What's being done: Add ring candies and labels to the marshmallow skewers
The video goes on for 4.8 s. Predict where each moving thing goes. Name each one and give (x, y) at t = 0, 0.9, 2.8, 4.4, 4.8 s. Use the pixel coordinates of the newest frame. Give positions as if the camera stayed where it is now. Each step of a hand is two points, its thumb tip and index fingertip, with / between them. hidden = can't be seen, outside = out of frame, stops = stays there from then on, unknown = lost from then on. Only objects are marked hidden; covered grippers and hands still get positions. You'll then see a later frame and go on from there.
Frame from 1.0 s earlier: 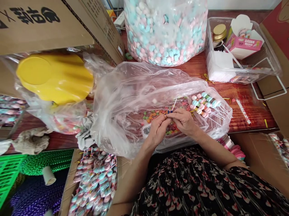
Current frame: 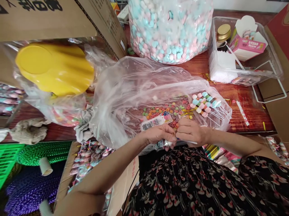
wrapped marshmallow skewer: (167, 144) (167, 125) hidden hidden hidden
marshmallow skewer: (202, 113) (202, 113) (200, 110) (186, 117) (179, 118)
left hand: (178, 140)/(174, 145) (175, 128)/(170, 131) (135, 147)/(137, 141) (163, 126)/(164, 126) (161, 125)/(161, 126)
right hand: (180, 138)/(178, 140) (177, 113)/(175, 117) (207, 115)/(204, 114) (198, 123)/(195, 117) (191, 120)/(188, 118)

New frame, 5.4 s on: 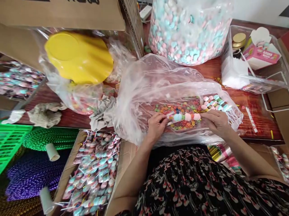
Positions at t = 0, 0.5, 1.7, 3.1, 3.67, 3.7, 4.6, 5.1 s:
marshmallow skewer: (186, 117) (182, 118) (193, 124) (187, 121) (187, 117) (188, 117) (187, 125) (185, 124)
clear printed wrapper: (171, 116) (170, 116) (185, 128) (179, 122) (177, 121) (178, 121) (175, 128) (175, 127)
left hand: (170, 118)/(169, 118) (170, 120)/(171, 117) (196, 139)/(186, 134) (192, 129)/(183, 125) (186, 127)/(182, 116) (187, 127)/(183, 118) (182, 144)/(183, 138) (187, 136)/(180, 133)
right hand: (204, 117)/(198, 117) (195, 117)/(193, 118) (205, 118)/(205, 119) (196, 119)/(199, 120) (202, 113)/(201, 116) (202, 114)/(201, 116) (204, 123)/(200, 124) (196, 118)/(197, 120)

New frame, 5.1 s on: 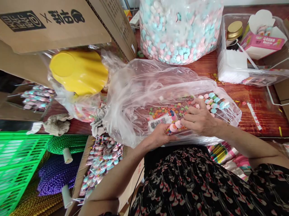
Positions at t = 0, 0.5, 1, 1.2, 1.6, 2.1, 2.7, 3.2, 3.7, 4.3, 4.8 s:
marshmallow skewer: (175, 127) (176, 126) (177, 132) (177, 129) (175, 123) (176, 126) (174, 130) (176, 135) (175, 130) (173, 128) (172, 127)
clear printed wrapper: (167, 130) (168, 129) (170, 136) (170, 131) (167, 125) (169, 127) (170, 130) (168, 137) (169, 132) (170, 129) (171, 128)
left hand: (179, 139)/(173, 135) (179, 139)/(172, 135) (178, 155)/(172, 146) (182, 142)/(176, 136) (180, 133)/(174, 128) (181, 134)/(173, 131) (182, 139)/(176, 131) (172, 152)/(170, 144) (180, 139)/(174, 136) (175, 136)/(176, 133) (175, 131)/(177, 125)
right hand: (184, 121)/(186, 123) (187, 119)/(188, 122) (185, 127)/(189, 127) (185, 125)/(190, 127) (188, 118)/(189, 121) (188, 121)/(188, 124) (181, 128)/(184, 129) (189, 136)/(186, 136) (183, 131)/(185, 133) (183, 123)/(181, 124) (178, 128)/(179, 128)

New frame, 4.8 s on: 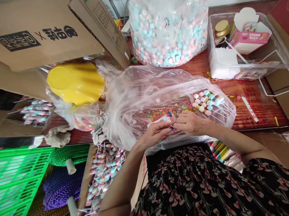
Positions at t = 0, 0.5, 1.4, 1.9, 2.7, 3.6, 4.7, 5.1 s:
marshmallow skewer: (170, 128) (167, 121) (167, 134) (170, 134) (168, 124) (167, 121) (170, 145) (167, 127)
clear printed wrapper: (169, 128) (166, 122) (167, 134) (170, 134) (168, 126) (167, 122) (169, 146) (167, 127)
gold twist tie: hidden hidden hidden hidden (194, 108) (172, 117) (176, 134) hidden
left hand: (172, 131)/(175, 125) (166, 120)/(168, 120) (172, 128)/(169, 134) (174, 136)/(172, 140) (172, 120)/(171, 121) (171, 121)/(173, 123) (181, 143)/(181, 146) (170, 133)/(169, 129)
right hand: (175, 128)/(176, 128) (176, 119)/(175, 116) (173, 123)/(170, 123) (174, 132)/(176, 133) (196, 106)/(195, 107) (177, 120)/(167, 115) (182, 140)/(181, 141) (175, 129)/(176, 130)

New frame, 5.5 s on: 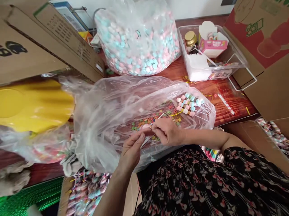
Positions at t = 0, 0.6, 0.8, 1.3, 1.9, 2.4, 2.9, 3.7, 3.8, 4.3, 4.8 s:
marshmallow skewer: (146, 128) (144, 155) (141, 158) hidden hidden hidden hidden hidden hidden hidden hidden
marshmallow skewer: (189, 113) (189, 113) (189, 113) (189, 113) (190, 111) (193, 115) (193, 109) (166, 125) (164, 126) (161, 129) (156, 130)
clear printed wrapper: (146, 128) (145, 157) (142, 160) hidden hidden hidden hidden hidden hidden hidden hidden
clear printed wrapper: (148, 135) (148, 135) (148, 135) (148, 135) (151, 127) (152, 127) (151, 128) (149, 130) (149, 130) (150, 132) (151, 132)
left hand: (146, 136)/(149, 133) (134, 150)/(138, 145) (143, 158)/(142, 152) (105, 205)/(104, 206) (150, 133)/(151, 131) (149, 131)/(150, 133) (148, 132)/(149, 134) (148, 133)/(146, 136) (148, 133)/(146, 135) (149, 135)/(148, 136) (156, 136)/(154, 128)
right hand: (155, 130)/(154, 134) (143, 151)/(145, 148) (138, 156)/(141, 156) (178, 128)/(175, 129) (200, 112)/(198, 112) (199, 115)/(199, 118) (207, 108)/(207, 110) (182, 124)/(179, 126) (180, 125)/(178, 126) (175, 124)/(172, 126) (166, 127)/(164, 128)

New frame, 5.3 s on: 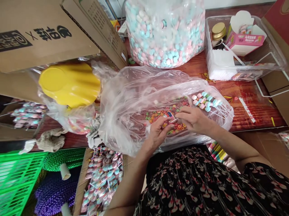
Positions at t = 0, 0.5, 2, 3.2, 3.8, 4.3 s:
marshmallow skewer: (167, 123) (166, 123) (172, 138) (172, 131) (180, 127) (175, 142)
clear printed wrapper: (166, 124) (165, 125) (172, 138) (172, 133) (180, 130) (175, 144)
gold twist tie: hidden hidden hidden (199, 109) (187, 107) (181, 122)
right hand: (178, 120)/(174, 122) (169, 124)/(168, 122) (175, 136)/(177, 138) (201, 105)/(200, 108) (191, 108)/(189, 110) (184, 126)/(182, 126)

